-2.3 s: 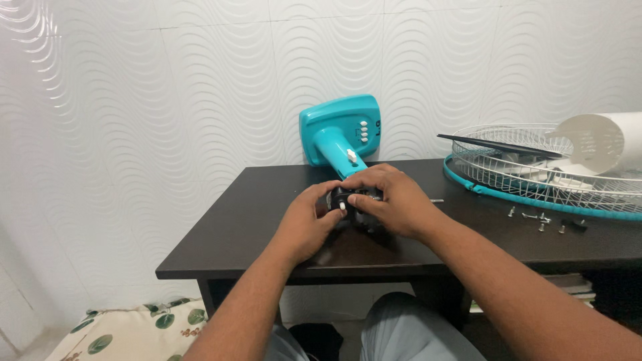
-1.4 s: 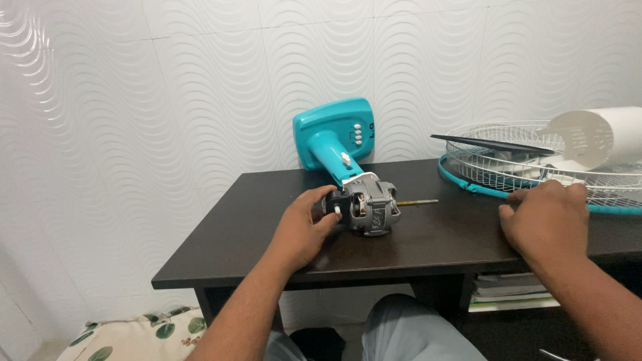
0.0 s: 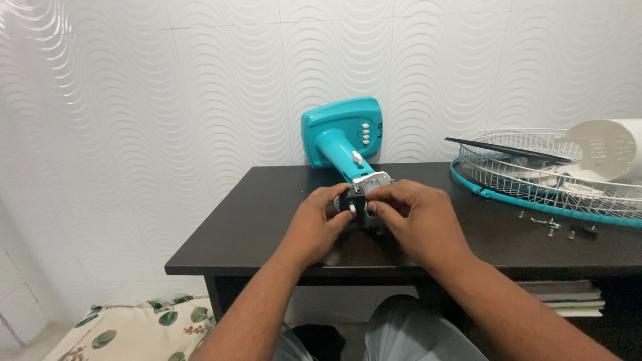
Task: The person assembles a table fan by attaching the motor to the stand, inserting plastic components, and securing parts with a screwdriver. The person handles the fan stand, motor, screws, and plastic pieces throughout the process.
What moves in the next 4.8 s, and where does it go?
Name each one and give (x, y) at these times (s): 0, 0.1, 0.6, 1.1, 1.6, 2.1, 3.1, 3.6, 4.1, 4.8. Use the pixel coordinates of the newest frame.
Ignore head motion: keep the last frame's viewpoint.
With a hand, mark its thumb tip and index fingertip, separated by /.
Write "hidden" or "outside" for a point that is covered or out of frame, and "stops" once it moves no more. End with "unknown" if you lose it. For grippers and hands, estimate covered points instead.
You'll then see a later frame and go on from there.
teal fan stand: (340, 139) (337, 140) (333, 140) (326, 142) (324, 143) stops

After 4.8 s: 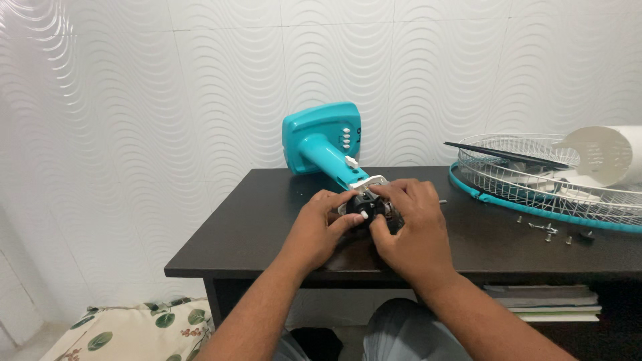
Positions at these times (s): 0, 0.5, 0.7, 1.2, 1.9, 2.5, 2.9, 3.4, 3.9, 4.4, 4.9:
right hand: (376, 215)/(374, 192) (364, 225)/(361, 195) (412, 216)/(414, 198) (631, 233)/(634, 225) (579, 221)/(583, 215) (367, 200)/(381, 205) (368, 205)/(381, 209) (370, 200)/(381, 206) (370, 208)/(385, 212) (377, 207)/(388, 204) (598, 228)/(607, 225)

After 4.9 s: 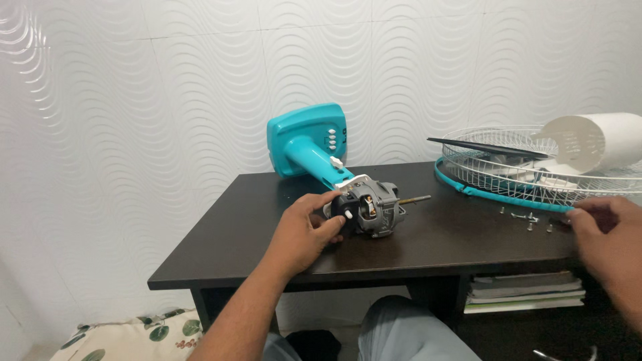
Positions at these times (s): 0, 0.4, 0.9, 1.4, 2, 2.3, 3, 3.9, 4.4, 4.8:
small silver screw: hidden hidden hidden hidden (530, 215) (533, 190) (361, 207) stops
right hand: (576, 215)/(584, 211) (581, 219)/(582, 219) (583, 221)/(586, 220) (560, 213)/(563, 212) (537, 213)/(546, 215) (536, 187)/(547, 193) (368, 212)/(367, 201) (361, 211)/(357, 202) stops

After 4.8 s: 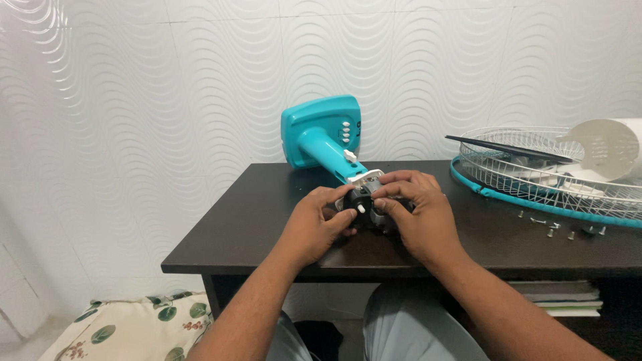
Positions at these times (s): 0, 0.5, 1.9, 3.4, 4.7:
teal fan stand: (321, 138) (322, 139) (319, 141) (322, 137) (302, 143)
left hand: (354, 213)/(355, 187) (354, 214)/(355, 188) (359, 216)/(360, 189) (358, 215)/(357, 185) (338, 212)/(337, 190)
right hand: (378, 204)/(375, 197) (378, 203)/(376, 196) (374, 208)/(380, 199) (470, 236)/(473, 232) (413, 207)/(423, 204)

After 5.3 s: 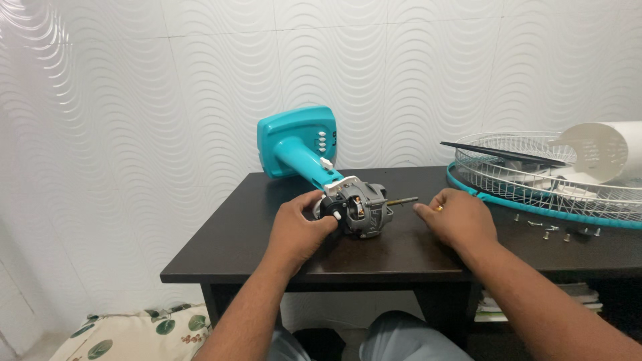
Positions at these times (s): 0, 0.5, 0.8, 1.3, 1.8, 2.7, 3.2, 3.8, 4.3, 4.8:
yellow-handled screwdriver: (438, 209) (400, 211) (385, 223) (384, 224) (375, 219) (378, 218) (381, 217) (381, 217) (379, 222) (374, 219)
left hand: (332, 220)/(327, 194) (342, 225)/(327, 189) (349, 224)/(328, 191) (347, 223)/(340, 189) (349, 215)/(338, 190) (343, 209)/(342, 197) (344, 205)/(325, 185) (345, 208)/(342, 198) (346, 209)/(342, 198) (347, 210)/(344, 193)
right hand: (423, 199)/(439, 208) (401, 210)/(402, 204) (385, 224)/(387, 218) (380, 226)/(386, 217) (371, 220)/(379, 221) (383, 215)/(398, 220) (383, 227)/(398, 217) (380, 224)/(391, 212) (387, 218)/(381, 228) (378, 228)/(384, 235)

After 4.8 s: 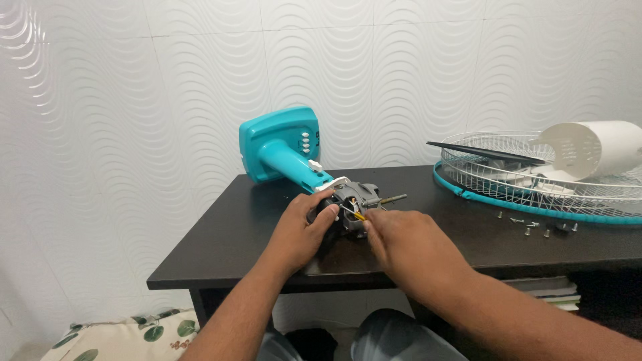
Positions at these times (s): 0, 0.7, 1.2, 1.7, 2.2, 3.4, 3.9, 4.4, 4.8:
yellow-handled screwdriver: (361, 218) (359, 219) (372, 224) (374, 216) (370, 214) (376, 217) (377, 217) (371, 216) (371, 214)
left hand: (335, 210)/(332, 193) (336, 213)/(332, 193) (337, 214)/(332, 192) (360, 243)/(338, 180) (356, 232)/(343, 185) (357, 234)/(344, 184) (356, 231)/(343, 183) (358, 232)/(342, 185) (361, 231)/(336, 179)
right hand: (365, 227)/(372, 233) (364, 232)/(367, 219) (377, 214)/(366, 226) (378, 224)/(375, 209) (376, 223)/(378, 214) (382, 222)/(381, 216) (383, 209)/(372, 222) (377, 213)/(374, 219) (379, 229)/(381, 219)

